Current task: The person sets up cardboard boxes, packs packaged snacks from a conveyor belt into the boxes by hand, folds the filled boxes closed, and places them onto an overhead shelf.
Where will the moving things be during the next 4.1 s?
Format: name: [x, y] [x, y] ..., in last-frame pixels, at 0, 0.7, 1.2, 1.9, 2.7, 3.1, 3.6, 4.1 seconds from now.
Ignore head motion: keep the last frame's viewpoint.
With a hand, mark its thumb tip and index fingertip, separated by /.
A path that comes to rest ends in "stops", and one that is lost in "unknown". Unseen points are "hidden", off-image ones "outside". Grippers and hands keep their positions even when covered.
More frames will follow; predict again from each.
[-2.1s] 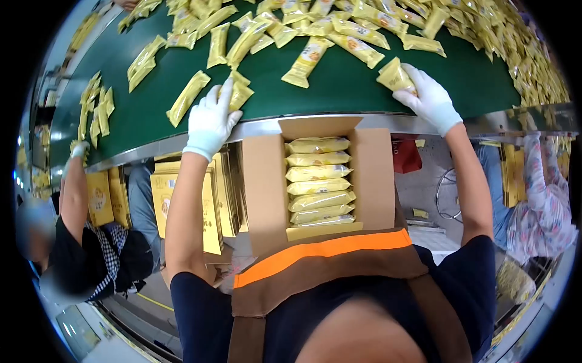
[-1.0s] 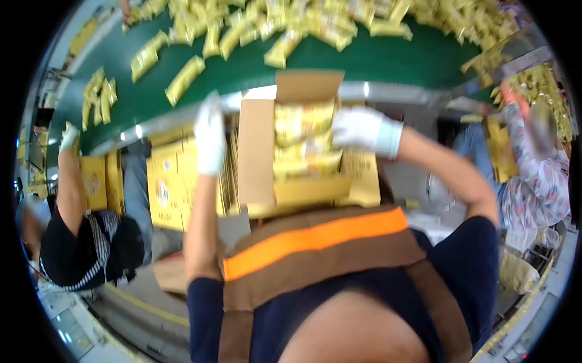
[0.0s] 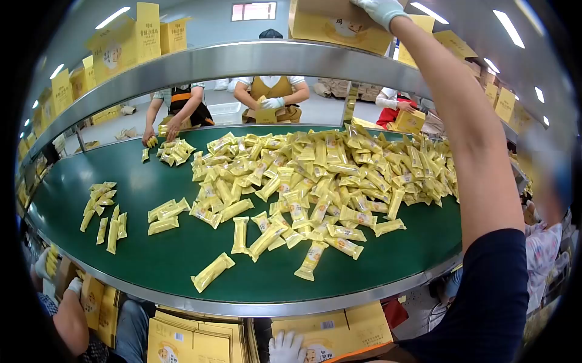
yellow cardboard box: [332, 336] [336, 344] [342, 344] [369, 352] [376, 349] [367, 360] [332, 354] [362, 335]
left hand: [305, 349]/[299, 335] [297, 345]/[277, 335] [293, 351]/[275, 341] [317, 360]/[313, 344] outside/[364, 343] [387, 341]/[383, 305] [321, 347]/[317, 331] [294, 345]/[301, 331]
right hand: [354, 0]/outside [387, 320]/[395, 307] [390, 340]/[393, 322] [425, 334]/[429, 328] [396, 316]/[403, 293] [393, 327]/[389, 318] [383, 338]/[370, 333] outside/[364, 358]

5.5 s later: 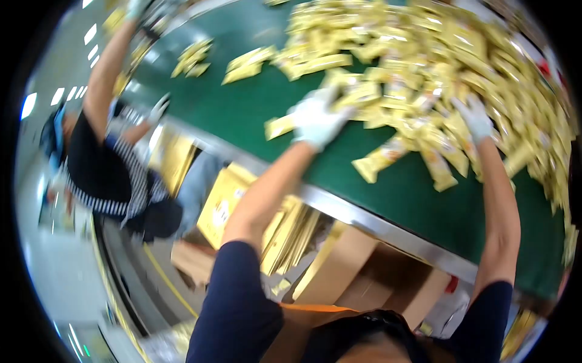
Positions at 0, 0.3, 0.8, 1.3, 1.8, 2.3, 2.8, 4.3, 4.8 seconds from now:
bunch of yellow snack packets: hidden hidden [369, 148] [362, 140] [342, 128] [337, 137] [376, 160] [445, 151] [386, 154]
bunch of yellow snack packets: hidden hidden [440, 158] [454, 145] [506, 184] [493, 156] [490, 188] [488, 209] [492, 208]
left hand: [353, 109]/[334, 90] [382, 128]/[382, 107] [382, 162]/[377, 126] [368, 145]/[363, 106] [340, 142]/[341, 113] [339, 154]/[334, 118] [373, 189]/[387, 148] [469, 171]/[450, 113] [389, 187]/[393, 126]
right hand: [454, 111]/[461, 96] [445, 130]/[446, 111] [431, 181]/[444, 157] [462, 149]/[467, 151] [518, 188]/[512, 186] [493, 181]/[511, 159] [493, 209]/[505, 183] [492, 237]/[512, 212] [494, 238]/[515, 201]

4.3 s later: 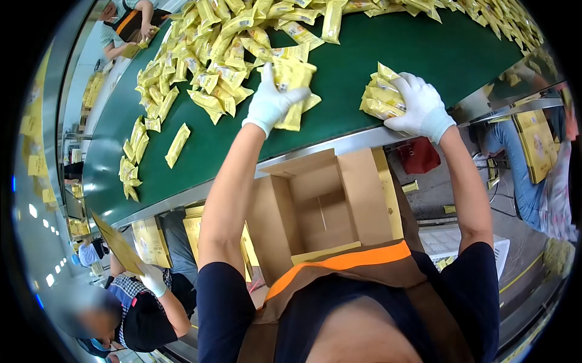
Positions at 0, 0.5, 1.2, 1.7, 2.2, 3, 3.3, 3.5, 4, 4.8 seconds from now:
bunch of yellow snack packets: [292, 91] [253, 134] [310, 231] [339, 191] [332, 181] [344, 179] stops
bunch of yellow snack packets: [386, 95] [377, 94] [348, 186] [328, 237] [348, 222] stops
left hand: [306, 92]/[267, 65] [265, 154]/[234, 114] [301, 264]/[316, 192] [337, 210]/[352, 172] [341, 202]/[358, 181] [262, 83]/[237, 67] [264, 119]/[240, 99] [259, 142]/[240, 121] [267, 137]/[226, 111] [264, 141]/[214, 111]
right hand: [390, 118]/[395, 81] [375, 120]/[374, 72] [301, 243]/[299, 232] [327, 247]/[320, 238] [326, 252]/[312, 248] [330, 13]/[333, 2] [305, 44]/[302, 30] outside [249, 24]/outside [208, 39]/[216, 14]

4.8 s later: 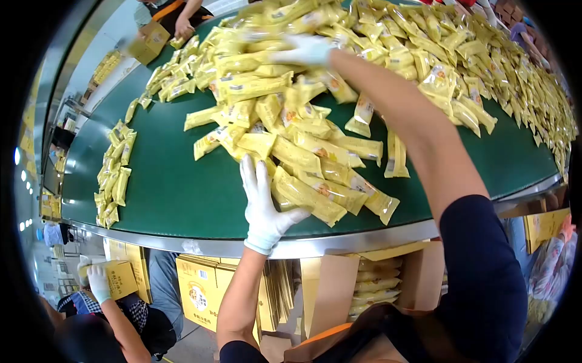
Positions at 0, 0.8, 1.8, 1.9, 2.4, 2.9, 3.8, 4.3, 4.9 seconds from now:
bunch of yellow snack packets: hidden hidden [369, 171] [372, 177] [394, 173] [341, 201] [346, 177] [360, 181] [349, 193]
bunch of yellow snack packets: hidden hidden [449, 168] [458, 169] [452, 199] [461, 171] [458, 185] [458, 153] [452, 178]
left hand: [306, 212]/[258, 159] [326, 223]/[304, 178] [359, 180]/[371, 153] [358, 188]/[371, 161] [387, 184]/[399, 158] [347, 224]/[324, 196] [339, 203]/[341, 157] [357, 211]/[357, 161] [348, 223]/[352, 172]
right hand: [269, 62]/[281, 37] [362, 102]/[372, 87] [460, 191]/[466, 180] [467, 195]/[471, 184] [459, 220]/[474, 196] [466, 187]/[468, 164] [464, 209]/[472, 173] [468, 175]/[463, 134] [463, 204]/[462, 163]

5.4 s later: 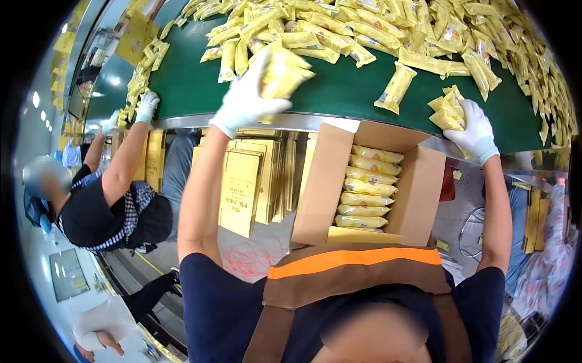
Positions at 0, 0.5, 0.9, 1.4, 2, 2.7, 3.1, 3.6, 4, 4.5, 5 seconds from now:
bunch of yellow snack packets: [282, 77] [281, 104] [279, 102] [293, 95] [387, 158] [390, 185] [384, 173] stops
bunch of yellow snack packets: [450, 113] [449, 110] [447, 110] [450, 103] [352, 206] [360, 235] [376, 218] stops
small bunch of yellow snack packets: hidden hidden hidden hidden hidden hidden hidden [369, 86] [422, 93] [384, 81] [387, 91]
small bunch of yellow snack packets: hidden hidden hidden hidden hidden hidden hidden [425, 103] [442, 117] [473, 78] [455, 102]
left hand: [285, 105]/[265, 49] [281, 126]/[273, 79] [276, 127]/[273, 81] [295, 122]/[282, 68] [381, 198]/[406, 137] [386, 195]/[413, 180] [420, 105]/[410, 65] [359, 101]/[369, 70] [404, 107]/[420, 70] [376, 97]/[373, 62] [378, 105]/[378, 73]
right hand: [450, 132]/[459, 101] [448, 127]/[460, 97] [447, 128]/[459, 97] [450, 122]/[464, 88] [358, 231]/[355, 185] [381, 258]/[379, 248] [441, 33]/[444, 22] [437, 118]/[433, 84] [458, 132]/[458, 115] [473, 93]/[480, 87] [456, 120]/[465, 100]

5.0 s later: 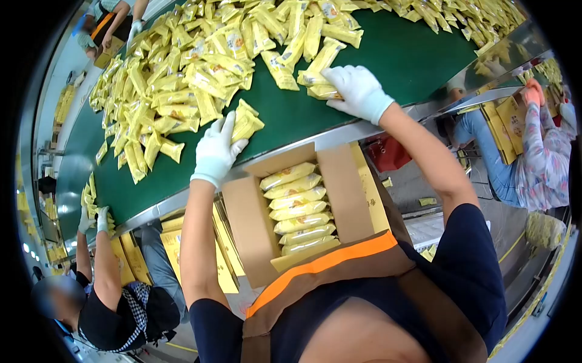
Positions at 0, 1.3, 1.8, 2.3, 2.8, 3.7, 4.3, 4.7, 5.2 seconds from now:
yellow cardboard box: [296, 209] [299, 204] [254, 201] hidden hidden hidden hidden hidden hidden
small bunch of yellow snack packets: [244, 123] [292, 195] [292, 195] hidden hidden hidden hidden hidden hidden
small bunch of yellow snack packets: [320, 84] [304, 228] [304, 228] hidden hidden hidden hidden hidden hidden
left hand: [244, 141]/[231, 112] [237, 181]/[234, 161] [273, 203]/[264, 191] [276, 208]/[266, 195] [283, 206]/[275, 193] [300, 199]/[292, 181] [300, 186]/[293, 169] [288, 193]/[272, 180] [282, 206]/[264, 196]
right hand: [329, 102]/[326, 76] [351, 204]/[336, 202] [342, 256]/[331, 255] unknown

